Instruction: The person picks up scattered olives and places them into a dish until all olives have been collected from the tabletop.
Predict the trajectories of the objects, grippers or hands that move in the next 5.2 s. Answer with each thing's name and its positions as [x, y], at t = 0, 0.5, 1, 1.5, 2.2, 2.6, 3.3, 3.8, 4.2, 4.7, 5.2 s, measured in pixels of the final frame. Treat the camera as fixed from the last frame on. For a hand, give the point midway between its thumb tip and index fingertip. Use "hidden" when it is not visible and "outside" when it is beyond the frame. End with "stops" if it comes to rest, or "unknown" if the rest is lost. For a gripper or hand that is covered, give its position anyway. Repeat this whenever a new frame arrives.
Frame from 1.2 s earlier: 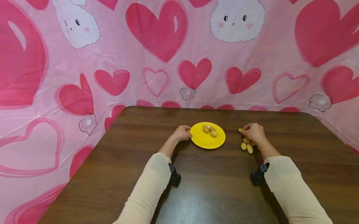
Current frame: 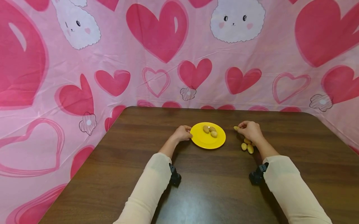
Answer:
small yellow-green olive: [236, 128] [232, 128] [225, 128] [218, 128] [210, 129] [204, 131] [202, 135] stops
right hand: [240, 130] [236, 129] [228, 129] [221, 130] [212, 130] [206, 132] [201, 137] [201, 138] [202, 137] [203, 136] [206, 131]

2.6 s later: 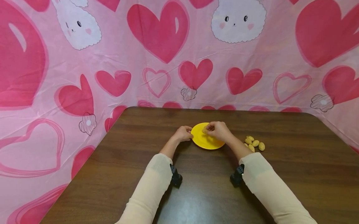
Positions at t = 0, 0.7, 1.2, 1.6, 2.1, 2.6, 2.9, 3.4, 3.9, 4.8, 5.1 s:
right hand: [207, 132] [202, 137] [202, 138] [203, 138] [204, 137] [207, 132] [212, 131] [222, 131] [234, 136] [250, 145] [253, 148]

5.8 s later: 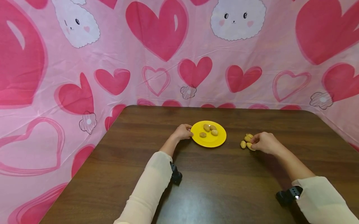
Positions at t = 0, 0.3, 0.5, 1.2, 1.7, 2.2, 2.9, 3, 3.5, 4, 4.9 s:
long yellow-green olive: [250, 146] [250, 144] [248, 143] [241, 135] [233, 135] [223, 133] [214, 135] stops
right hand: [253, 147] [252, 145] [252, 143] [243, 136] [234, 135] [224, 135] [215, 135] [215, 136] [216, 135] [216, 136] [219, 135]

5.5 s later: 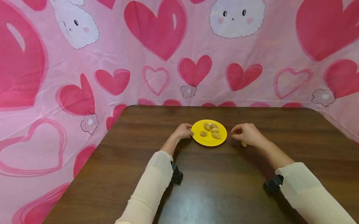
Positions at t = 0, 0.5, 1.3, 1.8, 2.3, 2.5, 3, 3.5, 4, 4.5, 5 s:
oval yellow-green olive: [244, 144] [244, 144] [244, 143] [243, 143] [241, 142] [241, 142] [240, 142] [239, 141] [237, 137] [229, 136] [222, 136]
right hand: [234, 135] [244, 138] [247, 143] [244, 143] [243, 143] [243, 143] [242, 143] [242, 142] [240, 138] [232, 136] [225, 135]

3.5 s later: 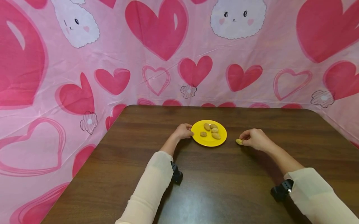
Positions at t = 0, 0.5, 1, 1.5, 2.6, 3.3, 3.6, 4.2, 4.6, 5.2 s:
oval yellow-green olive: [240, 142] [237, 138] [229, 136] [222, 136] [213, 139] stops
right hand: [242, 143] [240, 139] [233, 137] [225, 136] [214, 140] [215, 140] [215, 139] [222, 133] [231, 132] [241, 132]

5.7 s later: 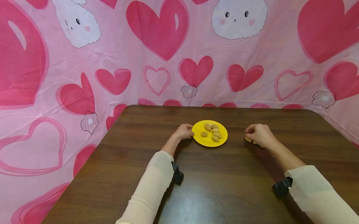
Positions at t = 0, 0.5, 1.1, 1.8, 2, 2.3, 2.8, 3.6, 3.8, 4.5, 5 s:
oval yellow-green olive: [248, 139] [248, 138] [247, 138] [244, 136] [241, 135] [237, 133] [229, 132] [224, 133] [222, 133] [218, 133] [217, 134]
right hand: [248, 135] [250, 138] [248, 139] [246, 137] [243, 136] [238, 135] [231, 133] [225, 134] [223, 134] [219, 134] [218, 135]

